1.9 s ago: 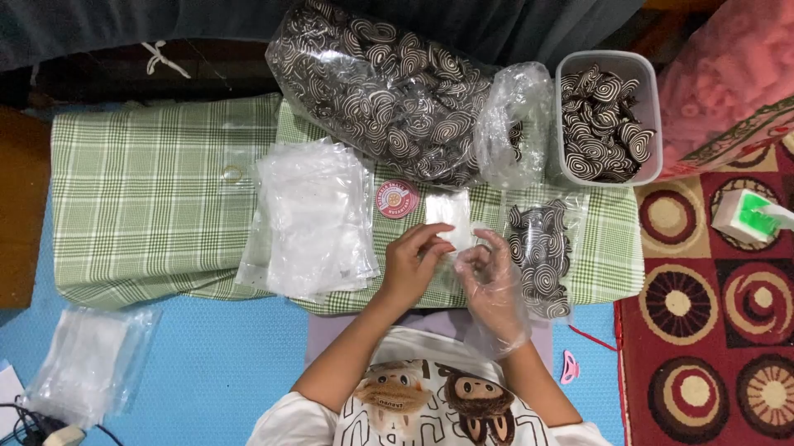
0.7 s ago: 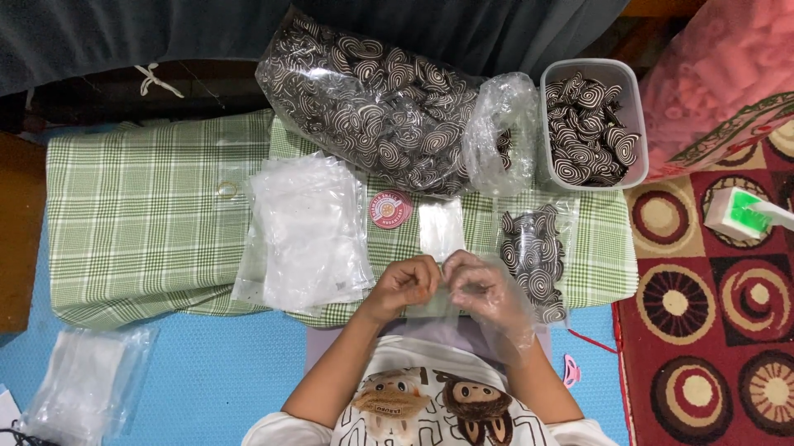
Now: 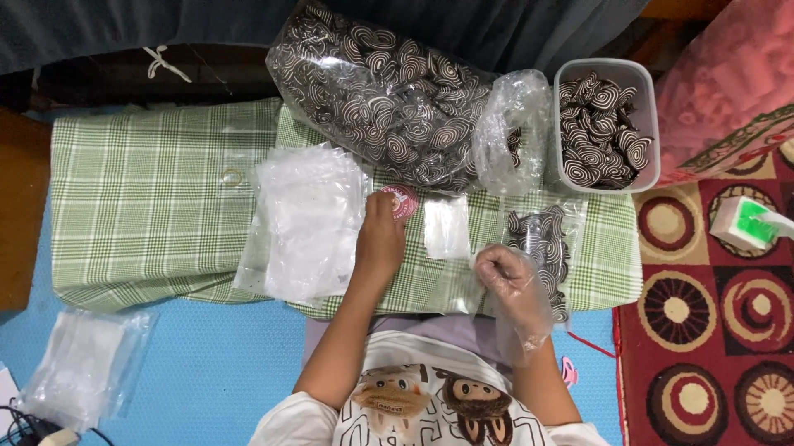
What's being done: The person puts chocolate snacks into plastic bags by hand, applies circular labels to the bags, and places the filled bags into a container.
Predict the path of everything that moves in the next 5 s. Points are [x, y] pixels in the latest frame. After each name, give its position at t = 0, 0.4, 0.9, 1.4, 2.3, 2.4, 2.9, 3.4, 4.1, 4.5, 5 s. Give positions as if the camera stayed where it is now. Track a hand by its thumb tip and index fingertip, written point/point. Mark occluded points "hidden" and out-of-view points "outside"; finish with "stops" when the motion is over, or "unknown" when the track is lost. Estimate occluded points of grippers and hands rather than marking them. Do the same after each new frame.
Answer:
round pink label: [399, 201] [404, 203] [403, 203] [440, 215] [460, 241] [462, 241] [461, 247] [444, 227] [453, 239] [460, 254] [452, 243]
small clear plastic sleeve: [468, 285] [472, 290] [470, 291] [466, 287] [466, 279] [466, 279] [466, 281] [483, 264] [466, 275] [466, 271] [465, 256]
left hand: [400, 219]/[393, 199] [402, 224]/[390, 192] [395, 215]/[394, 207] [425, 222]/[427, 212] [453, 251]/[446, 232] [457, 255]/[450, 236] [449, 248]/[451, 244] [441, 238]/[434, 229] [437, 240]/[443, 220] [445, 240]/[445, 240] [435, 234]/[435, 232]
right hand: [472, 261]/[472, 271] [478, 263]/[478, 276] [477, 266]/[478, 279] [475, 264]/[474, 280] [468, 256]/[463, 267] [468, 255]/[464, 266] [471, 253]/[467, 265] [484, 259]/[482, 252] [486, 258]/[483, 272] stops

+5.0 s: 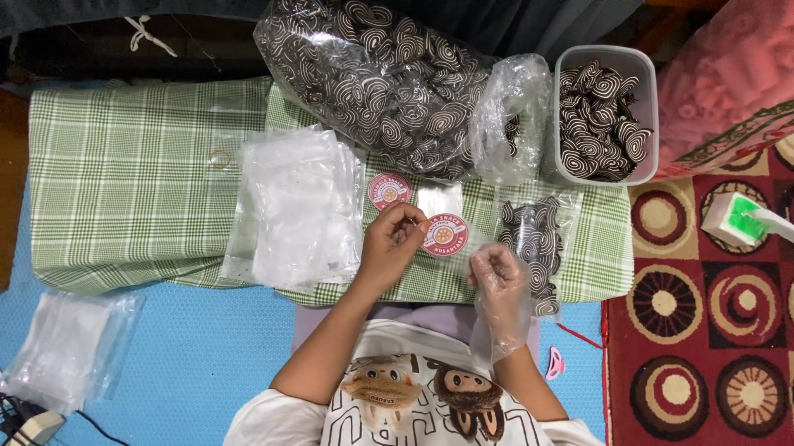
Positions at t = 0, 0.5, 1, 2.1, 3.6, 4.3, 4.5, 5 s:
round pink label: [443, 234] [446, 233] [446, 236] [453, 237] [462, 268] [563, 252] [564, 268] [563, 250]
small clear plastic sleeve: [457, 248] [459, 244] [458, 245] [459, 243] [462, 266] [566, 249] [567, 263] [564, 248]
zip bag filled with spiral snacks: [533, 245] [533, 245] [533, 245] [533, 245] [533, 245] [531, 257] [531, 258] [509, 220]
left hand: [426, 225]/[426, 222] [424, 233]/[424, 226] [435, 237]/[423, 231] [436, 249]/[434, 244] [443, 259]/[448, 255] [510, 291]/[475, 230] [515, 303]/[470, 235] [504, 255]/[471, 199]
right hand: [476, 252]/[478, 262] [475, 250]/[476, 260] [476, 249]/[476, 257] [477, 244]/[475, 249] [449, 269]/[461, 249] [581, 246]/[574, 240] [581, 267]/[571, 272] [591, 268]/[566, 262]

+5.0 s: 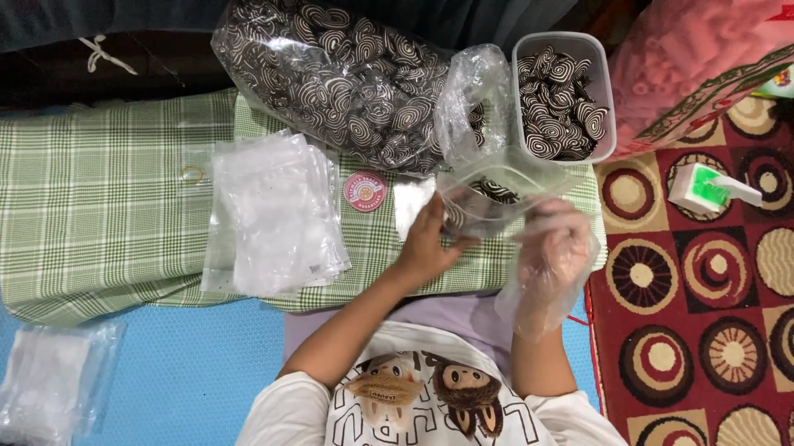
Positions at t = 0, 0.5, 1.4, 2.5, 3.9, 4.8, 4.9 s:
round pink label: [536, 223] [575, 157] [465, 151] [452, 191] hidden [447, 204] [448, 204]
small clear plastic sleeve: [536, 221] [575, 155] [465, 149] [452, 189] hidden hidden hidden
zip bag filled with spiral snacks: [484, 202] [452, 168] [455, 179] [450, 181] [450, 183] [448, 178] [450, 177]
left hand: [484, 239]/[447, 186] [451, 218]/[403, 160] [451, 222]/[410, 167] [450, 222]/[411, 163] [438, 211]/[418, 167] [435, 210]/[424, 183] [435, 209]/[424, 182]
right hand: [563, 237]/[540, 234] [590, 156]/[639, 123] [495, 143]/[464, 132] [486, 164]/[499, 146] [515, 180]/[522, 177] [494, 119]/[486, 101] [538, 127]/[531, 101]

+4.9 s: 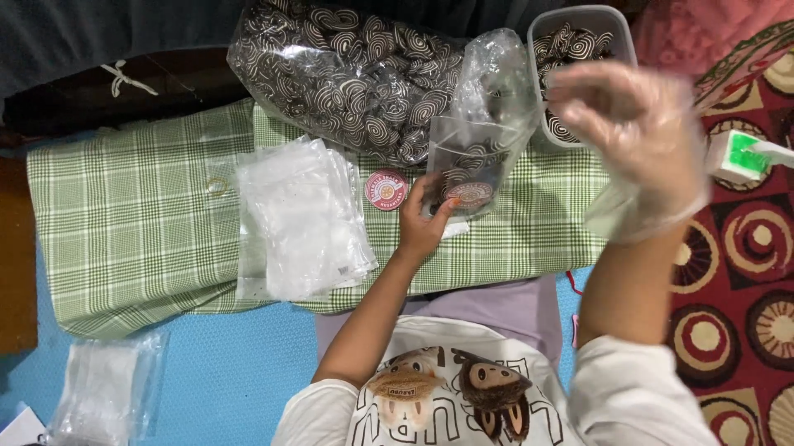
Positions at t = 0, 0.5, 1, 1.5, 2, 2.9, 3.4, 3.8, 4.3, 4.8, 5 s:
round pink label: [469, 195] [480, 211] [463, 235] [456, 232] [455, 236] [453, 273] [452, 272] hidden hidden hidden hidden
zip bag filled with spiral snacks: [469, 167] [482, 182] [471, 208] [460, 208] [458, 214] [453, 249] [453, 251] [452, 232] stops
left hand: [456, 201]/[442, 175] [467, 213]/[454, 181] [475, 195]/[465, 166] [462, 198]/[456, 177] [465, 204]/[461, 186] [462, 233]/[458, 226] [456, 232]/[458, 227] [448, 231]/[443, 223] [451, 225]/[449, 224] [437, 220]/[446, 218] [437, 222]/[437, 220]
right hand: [561, 111]/[552, 84] [522, 160]/[529, 154] [508, 177]/[514, 184] [501, 190]/[508, 187] [491, 193]/[495, 189] [465, 232]/[508, 152] [464, 235]/[503, 153] [464, 230]/[504, 147] [460, 237]/[505, 145] [467, 230]/[513, 144] [469, 228]/[515, 144]

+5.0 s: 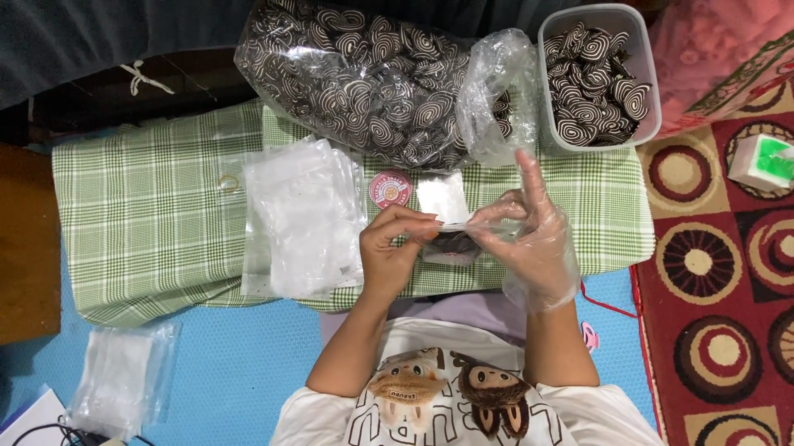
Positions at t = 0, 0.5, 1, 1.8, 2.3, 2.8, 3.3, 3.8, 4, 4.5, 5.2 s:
round pink label: hidden [453, 272] [482, 271] [591, 176] stops
zip bag filled with spiral snacks: [452, 242] [458, 252] [496, 255] [595, 187] [589, 189] stops
empty clear zip bag: hidden hidden hidden hidden hidden [300, 208] [307, 218] [309, 221] [308, 222] [395, 243] [449, 259]
left hand: [437, 226]/[437, 225] [429, 224]/[431, 221] [404, 221]/[425, 197] [441, 250]/[436, 221] [442, 250]/[439, 224] [353, 263]/[322, 212] [334, 257]/[323, 215] [334, 259]/[320, 216] [337, 271]/[313, 216] [438, 297]/[433, 236] [423, 229]/[419, 218]
right hand: [468, 234]/[517, 149] [501, 240]/[551, 165] [482, 285]/[520, 237] [608, 200]/[627, 211] [578, 207]/[575, 246] [554, 216]/[557, 260] [441, 236]/[435, 250] [383, 237]/[380, 250] [419, 222]/[415, 236] [437, 222]/[424, 214] [468, 227]/[453, 220]

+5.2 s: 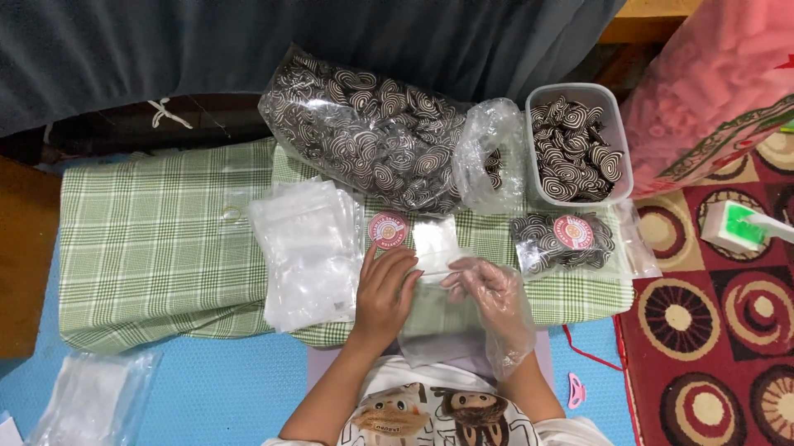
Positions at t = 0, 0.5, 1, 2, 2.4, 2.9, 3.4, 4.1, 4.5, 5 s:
empty clear zip bag: [444, 301] [443, 294] [446, 305] [450, 315] [441, 316] [435, 320] [436, 316] [425, 255] [432, 229] [405, 246]
left hand: [420, 271]/[417, 260] [429, 279]/[414, 260] [431, 280]/[420, 264] [429, 295]/[428, 298] [423, 293]/[424, 299] [432, 313]/[415, 298] [437, 302]/[436, 269] [357, 261]/[348, 239] [354, 257]/[337, 226] [445, 262]/[456, 216]
right hand: [462, 271]/[449, 264] [465, 269]/[451, 263] [461, 268]/[448, 267] [470, 267]/[463, 270] [437, 289]/[445, 291] [439, 307]/[456, 308] [442, 318]/[450, 318] [474, 263]/[492, 278] [483, 248]/[497, 262] [464, 270]/[471, 269]

